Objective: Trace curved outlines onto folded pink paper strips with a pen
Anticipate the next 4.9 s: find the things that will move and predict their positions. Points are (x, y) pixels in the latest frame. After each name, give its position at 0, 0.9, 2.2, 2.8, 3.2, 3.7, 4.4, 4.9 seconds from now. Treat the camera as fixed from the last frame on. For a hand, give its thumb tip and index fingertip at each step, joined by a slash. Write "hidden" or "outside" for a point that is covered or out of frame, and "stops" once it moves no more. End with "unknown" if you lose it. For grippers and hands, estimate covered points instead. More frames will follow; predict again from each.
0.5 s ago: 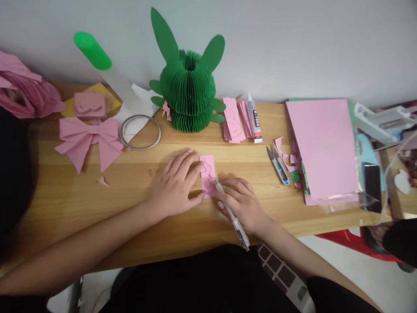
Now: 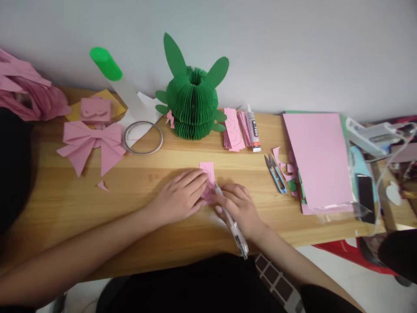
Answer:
clear plastic pen: (231, 220) (238, 195) (240, 191) (241, 190) (241, 189) (239, 190) (241, 186) (240, 186)
right hand: (217, 204)/(210, 198) (213, 187)/(214, 186) (214, 184)/(216, 185) (216, 181)/(217, 182) (216, 180)/(217, 180) stops

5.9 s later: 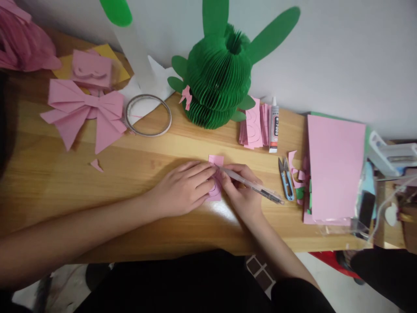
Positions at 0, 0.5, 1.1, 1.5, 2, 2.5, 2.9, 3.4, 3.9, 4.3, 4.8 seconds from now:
clear plastic pen: (250, 184) (252, 190) (251, 196) (252, 191) (253, 193) (253, 192) (251, 187) (250, 182) (247, 179) (243, 173) (243, 172)
right hand: (223, 173)/(221, 170) (225, 180)/(225, 176) (221, 184)/(221, 182) (226, 180)/(225, 177) (224, 182)/(225, 180) (225, 181)/(224, 179) (224, 177)/(225, 173) (221, 172)/(220, 168) (220, 168)/(220, 165) (216, 166)/(215, 160) (217, 165)/(216, 161)

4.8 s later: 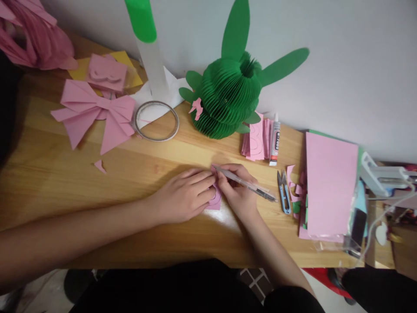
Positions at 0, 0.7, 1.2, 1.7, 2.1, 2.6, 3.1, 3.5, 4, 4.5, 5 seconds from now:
clear plastic pen: (244, 183) (250, 190) (245, 182) (250, 190) (251, 221) (227, 237) (250, 206) (248, 200) (247, 199) (247, 198) (250, 196)
right hand: (219, 174)/(218, 170) (223, 180)/(223, 177) (219, 173)/(218, 169) (222, 179)/(223, 178) (232, 198)/(231, 187) (216, 211)/(211, 200) (224, 191)/(219, 187) (223, 188)/(219, 185) (218, 188)/(215, 185) (218, 189)/(215, 185) (224, 187)/(221, 185)

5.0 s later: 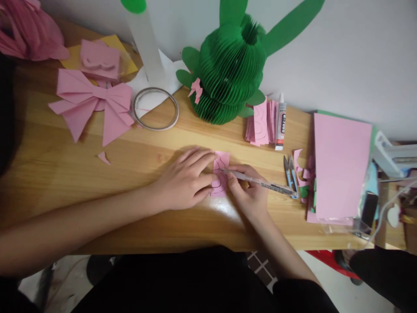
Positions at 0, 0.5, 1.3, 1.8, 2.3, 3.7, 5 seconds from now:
clear plastic pen: (257, 181) (259, 184) (258, 185) (251, 176) (251, 176) (233, 221) (236, 221)
left hand: (213, 185)/(213, 182) (212, 183)/(212, 182) (211, 182)/(212, 181) (212, 182)/(214, 181) (210, 182)/(214, 182) (208, 183)/(215, 179) (197, 208)/(211, 192)
right hand: (229, 174)/(225, 172) (228, 174)/(225, 172) (228, 174)/(225, 171) (223, 167)/(218, 163) (223, 168)/(219, 164) (221, 199)/(218, 185) (224, 197)/(218, 184)

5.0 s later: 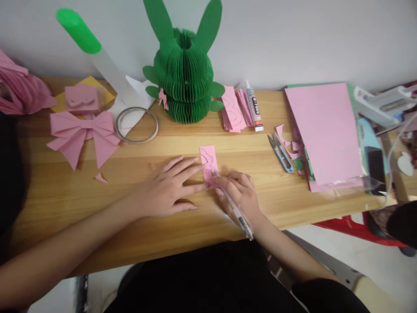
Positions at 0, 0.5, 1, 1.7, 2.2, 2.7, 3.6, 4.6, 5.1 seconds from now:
clear plastic pen: (233, 205) (246, 186) (239, 173) (240, 171) (249, 177) (245, 183) (246, 180) (238, 175) (246, 183)
right hand: (218, 187)/(209, 176) (223, 173)/(215, 170) (215, 169)/(209, 170) (215, 168)/(209, 170) (222, 173)/(217, 177) (218, 180)/(213, 183) (219, 179)/(214, 182) (212, 174)/(205, 172) (220, 180)/(213, 182)

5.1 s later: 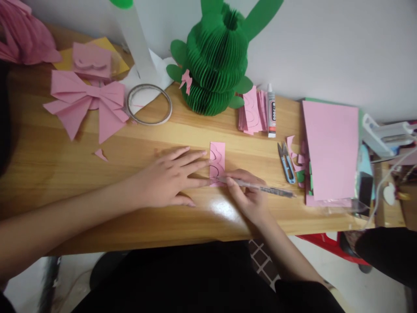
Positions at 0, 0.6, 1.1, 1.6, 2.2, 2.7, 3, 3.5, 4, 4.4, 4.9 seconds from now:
clear plastic pen: (255, 187) (232, 213) (240, 210) (254, 184) (247, 192) (250, 191) (252, 190) (249, 200) (249, 207) (251, 207) (248, 213)
left hand: (197, 205)/(212, 182) (202, 205)/(204, 186) (212, 204)/(213, 182) (209, 207)/(215, 181) (210, 207)/(215, 182) (209, 206)/(216, 182) (209, 207)/(215, 183) stops
right hand: (228, 179)/(220, 180) (221, 192)/(215, 184) (226, 188)/(219, 178) (232, 173)/(227, 168) (228, 176)/(224, 171) (230, 177)/(225, 172) (231, 177)/(225, 172) (231, 181)/(225, 175) (232, 185)/(227, 179) (233, 184)/(227, 180) (233, 190)/(227, 185)

